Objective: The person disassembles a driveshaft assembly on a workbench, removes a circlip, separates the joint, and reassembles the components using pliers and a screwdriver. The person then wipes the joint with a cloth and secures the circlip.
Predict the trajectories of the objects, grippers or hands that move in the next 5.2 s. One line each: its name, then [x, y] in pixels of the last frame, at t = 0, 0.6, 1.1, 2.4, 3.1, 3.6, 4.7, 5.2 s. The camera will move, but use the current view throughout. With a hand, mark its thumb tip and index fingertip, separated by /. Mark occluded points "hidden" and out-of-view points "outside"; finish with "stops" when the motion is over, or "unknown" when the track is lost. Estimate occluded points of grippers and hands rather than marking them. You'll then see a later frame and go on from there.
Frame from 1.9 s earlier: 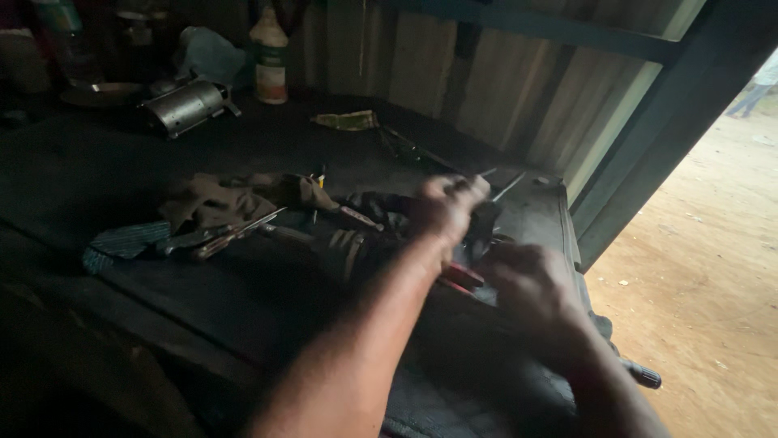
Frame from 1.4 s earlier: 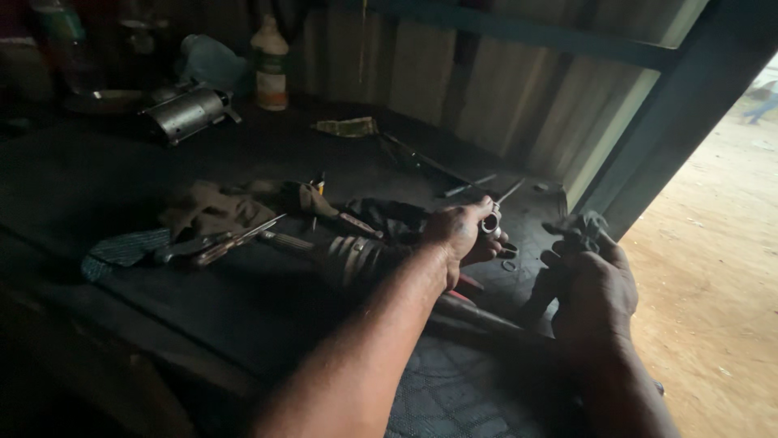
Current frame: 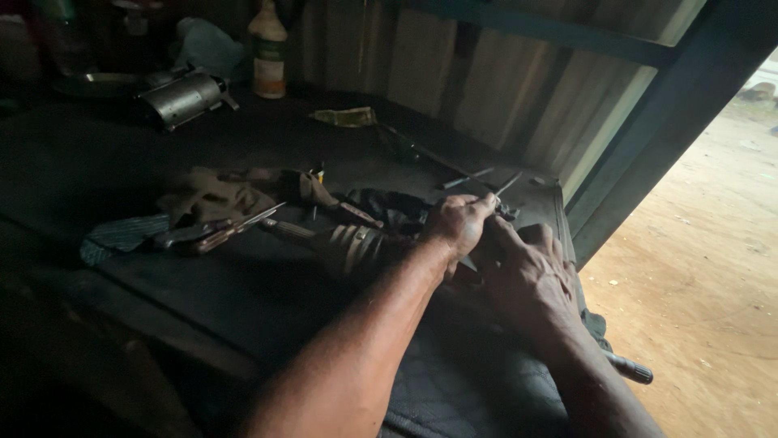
dark greasy cloth: [489, 237] [517, 259] [516, 255] [530, 278] [525, 286] [523, 287] [537, 286] [534, 281]
small metal tripod joint: hidden [497, 209] [523, 217] [548, 245] [537, 258] [539, 259] [544, 259] [541, 245]
left hand: [493, 197]/[497, 216] [497, 202]/[508, 215] [517, 213]/[533, 218] [541, 245]/[543, 229] [524, 268]/[526, 256] [525, 264]/[521, 255] [520, 248]/[524, 227] [529, 254]/[545, 234]
right hand: [473, 271]/[489, 226] [556, 229]/[594, 200] [555, 227]/[565, 193] [670, 230]/[622, 210] [559, 212]/[565, 213] [564, 211]/[568, 209] [612, 212]/[580, 208] [630, 217]/[573, 202]

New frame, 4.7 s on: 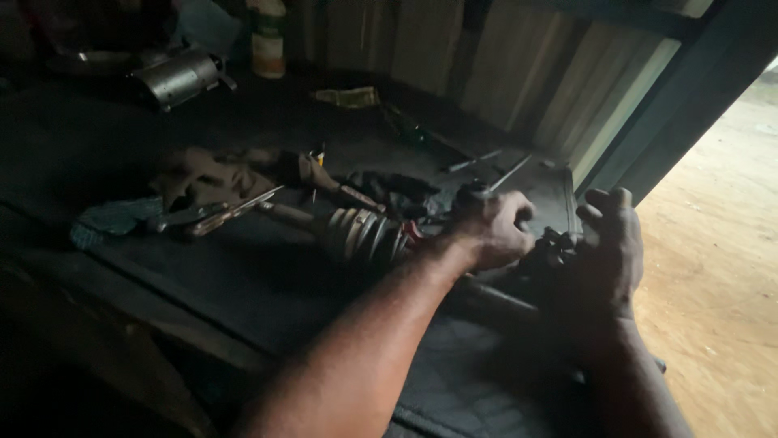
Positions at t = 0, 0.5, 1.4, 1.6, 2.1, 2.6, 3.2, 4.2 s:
dark greasy cloth: [545, 273] [542, 268] [532, 249] [534, 251] [521, 255] [526, 257] [523, 258] [490, 200]
small metal tripod joint: [553, 245] [550, 230] [527, 194] [538, 204] [543, 215] [547, 218] [541, 215] hidden
left hand: [528, 234]/[532, 212] [538, 239]/[555, 220] [521, 207]/[534, 186] [531, 219]/[543, 192] [547, 225]/[551, 201] [549, 213]/[546, 208] [532, 211]/[523, 211] [462, 139]/[450, 145]
right hand: [627, 196]/[592, 192] [647, 201]/[585, 186] [610, 222]/[651, 190] [572, 226]/[612, 182] [507, 237]/[543, 193] [575, 226]/[610, 191] [563, 223]/[593, 189] [502, 226]/[493, 220]

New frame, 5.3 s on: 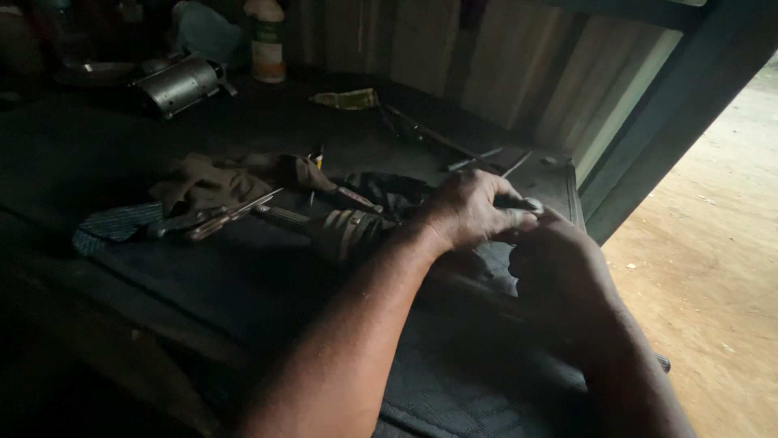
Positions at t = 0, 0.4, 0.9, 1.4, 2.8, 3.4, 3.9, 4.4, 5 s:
dark greasy cloth: [511, 231] [474, 247] [474, 245] [472, 247] [455, 221] [453, 226] [455, 229] [453, 215] [512, 241]
small metal tripod joint: [531, 208] [522, 215] [519, 217] [521, 214] hidden hidden hidden hidden [523, 227]
left hand: [534, 219]/[522, 215] [515, 198]/[516, 200] [517, 186]/[520, 181] [512, 187]/[511, 178] unknown
right hand: [532, 219]/[512, 214] [504, 229]/[529, 194] [533, 208]/[532, 199] [525, 209]/[540, 204] [494, 224]/[501, 222] [489, 222]/[499, 224] [490, 220]/[502, 223] [523, 203]/[519, 220] [550, 216]/[557, 200]

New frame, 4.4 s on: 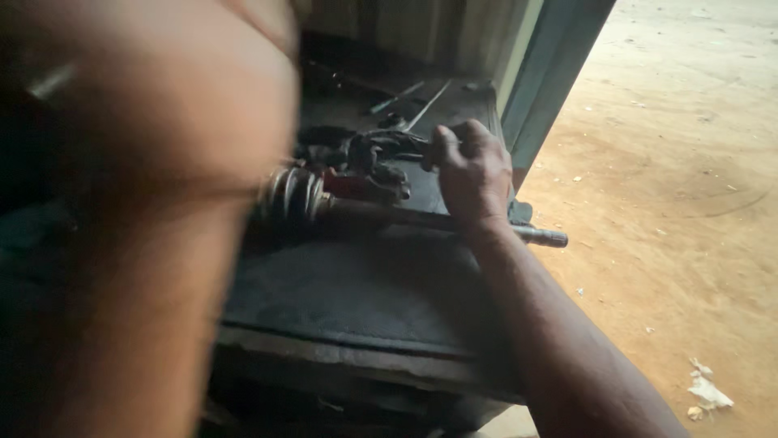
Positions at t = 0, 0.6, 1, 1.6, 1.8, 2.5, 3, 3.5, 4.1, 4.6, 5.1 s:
dark greasy cloth: [379, 156] [439, 169] [483, 169] [436, 164] [460, 153] [450, 185] [436, 182] [432, 185] [429, 192] [432, 186] [441, 186]
small metal tripod joint: hidden [447, 154] [426, 152] [397, 105] [428, 136] [428, 144] [428, 145] [427, 144] [430, 141] [433, 137] [442, 142]
right hand: [441, 130]/[442, 148] [471, 138]/[476, 123] [544, 155]/[558, 152] [484, 137]/[480, 118] [489, 127]/[483, 118] [479, 138]/[466, 124] [432, 147]/[445, 138] [432, 151]/[448, 122] [432, 149]/[448, 146] [439, 158]/[438, 148] [449, 160]/[456, 136]

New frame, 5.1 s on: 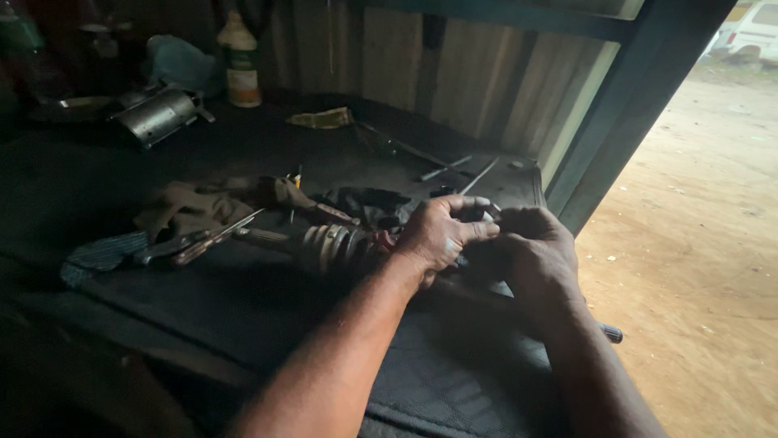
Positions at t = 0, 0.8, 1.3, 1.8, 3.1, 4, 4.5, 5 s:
dark greasy cloth: [484, 258] [483, 261] [481, 248] [400, 201] [495, 251] [486, 237] [465, 223] [488, 248]
small metal tripod joint: [489, 215] hidden hidden [469, 228] [495, 219] [459, 182] [479, 192] [500, 203]
left hand: [499, 230]/[492, 210] [491, 226]/[494, 214] [479, 190]/[476, 193] [313, 142]/[326, 134] [502, 231]/[495, 212] [466, 184]/[468, 170] [446, 201]/[474, 201] [490, 206]/[490, 181]
right hand: [494, 234]/[502, 212] [500, 222]/[501, 199] [485, 220]/[477, 225] [471, 250]/[468, 255] [563, 206]/[521, 189] [506, 251]/[504, 234] [472, 227]/[484, 212] [506, 213]/[501, 216]

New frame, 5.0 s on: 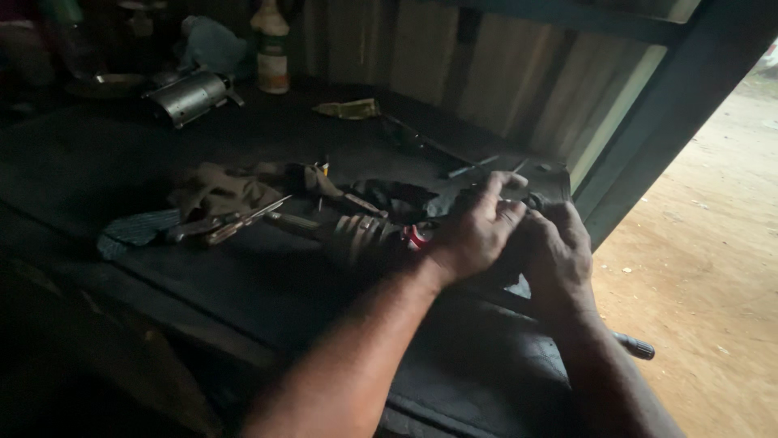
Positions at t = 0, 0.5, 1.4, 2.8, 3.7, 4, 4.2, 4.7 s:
dark greasy cloth: [513, 249] [545, 244] [555, 236] [498, 236] [506, 238] [535, 257] [557, 237] [496, 239]
small metal tripod joint: [530, 204] [500, 194] [504, 193] hidden hidden [545, 219] [496, 214] hidden
left hand: [519, 208]/[520, 182] [512, 205]/[500, 177] [513, 204]/[492, 143] [492, 213]/[497, 222] [495, 204]/[499, 199] [537, 220]/[534, 204] [498, 197]/[499, 210] [482, 200]/[493, 224]
right hand: [535, 216]/[529, 218] [573, 214]/[563, 207] [582, 216]/[571, 201] [511, 220]/[526, 217] [522, 213]/[528, 216] [524, 236]/[523, 230] [548, 222]/[556, 207] [514, 219]/[537, 211]

